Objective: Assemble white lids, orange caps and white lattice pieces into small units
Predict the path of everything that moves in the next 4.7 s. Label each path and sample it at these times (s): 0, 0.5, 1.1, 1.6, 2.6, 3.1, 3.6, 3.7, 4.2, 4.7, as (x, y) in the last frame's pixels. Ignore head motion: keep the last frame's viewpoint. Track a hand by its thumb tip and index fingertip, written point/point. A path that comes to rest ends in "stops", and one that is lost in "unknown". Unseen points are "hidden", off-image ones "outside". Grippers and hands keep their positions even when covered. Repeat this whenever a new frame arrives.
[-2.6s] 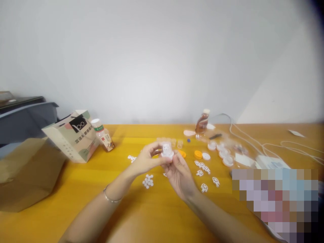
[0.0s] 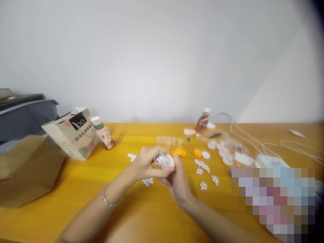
assembled unit with clear cover and orange base: (165, 161) (167, 173) (164, 166) (162, 158) (213, 145) (213, 146) (213, 148) (213, 149) (213, 152) (213, 152)
small white disc: hidden hidden hidden hidden hidden hidden hidden hidden (142, 170) (147, 178)
left hand: (171, 169)/(168, 158) (177, 181)/(170, 171) (170, 175)/(166, 166) (164, 168)/(165, 154) (158, 170)/(170, 161) (133, 178)/(142, 171) (124, 162)/(128, 158) (128, 162)/(132, 158) (143, 170)/(142, 172) (158, 188)/(157, 185)

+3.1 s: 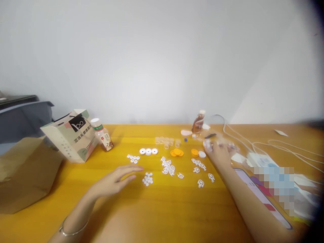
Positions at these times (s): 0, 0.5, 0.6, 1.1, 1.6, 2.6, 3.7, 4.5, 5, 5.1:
small white disc: hidden hidden hidden (142, 170) (147, 177) (159, 193) hidden hidden hidden hidden
round white lid: hidden hidden hidden hidden hidden (156, 178) (159, 192) stops
left hand: (134, 177)/(142, 170) (124, 163)/(127, 159) (128, 163)/(131, 159) (143, 170)/(142, 172) (158, 186)/(157, 184) (155, 182)/(160, 172) (131, 175)/(131, 177) (146, 183)/(148, 183) (158, 191)/(158, 190) (157, 192)/(159, 190)

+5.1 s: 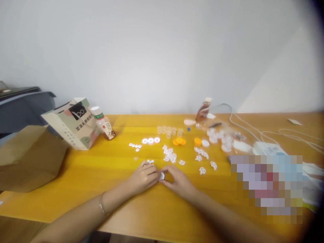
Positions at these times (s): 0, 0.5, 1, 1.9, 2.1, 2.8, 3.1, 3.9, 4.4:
round white lid: (161, 176) (162, 175) (161, 175) (162, 172) (162, 167) stops
left hand: (159, 178)/(161, 176) (157, 181)/(164, 174) (156, 180)/(162, 176) (161, 171)/(163, 170) (158, 165)/(161, 163) (146, 166)/(147, 167) (145, 165)/(144, 166) (149, 166)/(150, 165) (158, 171)/(161, 172)
right hand: (163, 179)/(161, 173) (163, 179)/(158, 176) (163, 179)/(158, 177) (162, 174)/(162, 172) (163, 170)/(164, 166) (163, 171)/(163, 164) stops

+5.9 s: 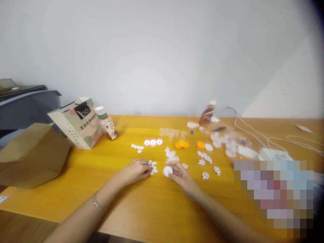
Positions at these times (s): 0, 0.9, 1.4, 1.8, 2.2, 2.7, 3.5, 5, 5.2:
round white lid: (168, 171) (164, 176) (164, 176) (164, 177) (165, 173) (166, 168) (166, 170) (170, 167) (170, 168)
orange cap: (182, 143) (182, 143) (182, 143) (182, 143) (182, 143) (182, 143) (178, 143) (167, 166) (168, 167)
left hand: (149, 171)/(150, 173) (161, 173)/(166, 173) (159, 179)/(166, 175) (158, 181)/(165, 175) (160, 179)/(166, 166) (161, 164)/(164, 155) (175, 145)/(178, 138) (168, 170)/(169, 161) (168, 171)/(169, 163)
right hand: (168, 173)/(168, 166) (166, 176)/(167, 173) (167, 175)/(166, 173) (168, 177)/(167, 175) (168, 176)/(169, 167) (167, 173)/(167, 164) stops

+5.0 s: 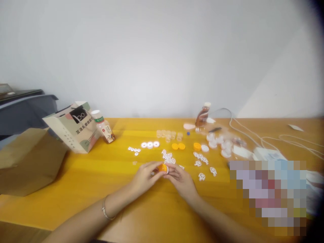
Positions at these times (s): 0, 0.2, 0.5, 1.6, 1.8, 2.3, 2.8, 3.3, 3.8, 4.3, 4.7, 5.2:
round white lid: (166, 169) (166, 170) (166, 171) (163, 173) (163, 172) (163, 173) (164, 169) (164, 173) (163, 176) stops
orange cap: (163, 168) (164, 169) (163, 171) (161, 170) (161, 170) (160, 171) (153, 186) (154, 190) stops
left hand: (164, 173)/(165, 163) (164, 173)/(165, 165) (164, 175)/(166, 165) (162, 172)/(163, 173) (162, 175)/(164, 171) (162, 176)/(165, 170) (150, 192)/(157, 183) (158, 179)/(163, 174) (159, 179)/(161, 177) (158, 179)/(162, 177) (157, 178)/(161, 177) (156, 184)/(165, 176)
right hand: (166, 175)/(165, 166) (166, 175)/(164, 166) (165, 176)/(164, 168) (161, 177)/(159, 169) (162, 178)/(159, 169) (163, 178)/(159, 169) (165, 176)/(164, 164) (165, 174)/(163, 168) (164, 178)/(166, 176) stops

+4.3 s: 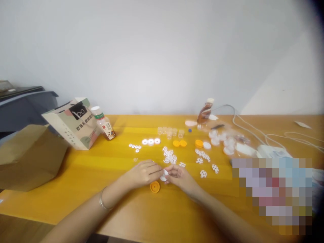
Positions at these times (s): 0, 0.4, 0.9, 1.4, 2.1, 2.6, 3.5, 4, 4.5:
round white lid: (164, 175) (162, 176) (163, 176) (167, 167) (166, 165) (166, 169) (167, 173) hidden hidden
orange cap: (154, 186) (154, 186) (154, 186) (155, 186) (159, 165) (162, 168) (164, 173) (161, 174) (162, 185)
left hand: (159, 176)/(163, 174) (158, 175)/(162, 174) (157, 181)/(166, 173) (156, 185)/(162, 171) (159, 171)/(161, 162) (165, 173)/(165, 166) (163, 177)/(166, 169) (162, 180)/(166, 171) (159, 187)/(161, 184)
right hand: (165, 175)/(166, 173) (165, 174)/(165, 174) (166, 175)/(166, 174) (169, 168)/(166, 162) (167, 170)/(166, 161) (166, 174)/(163, 163) (167, 176)/(160, 165) (166, 176)/(163, 169) unknown

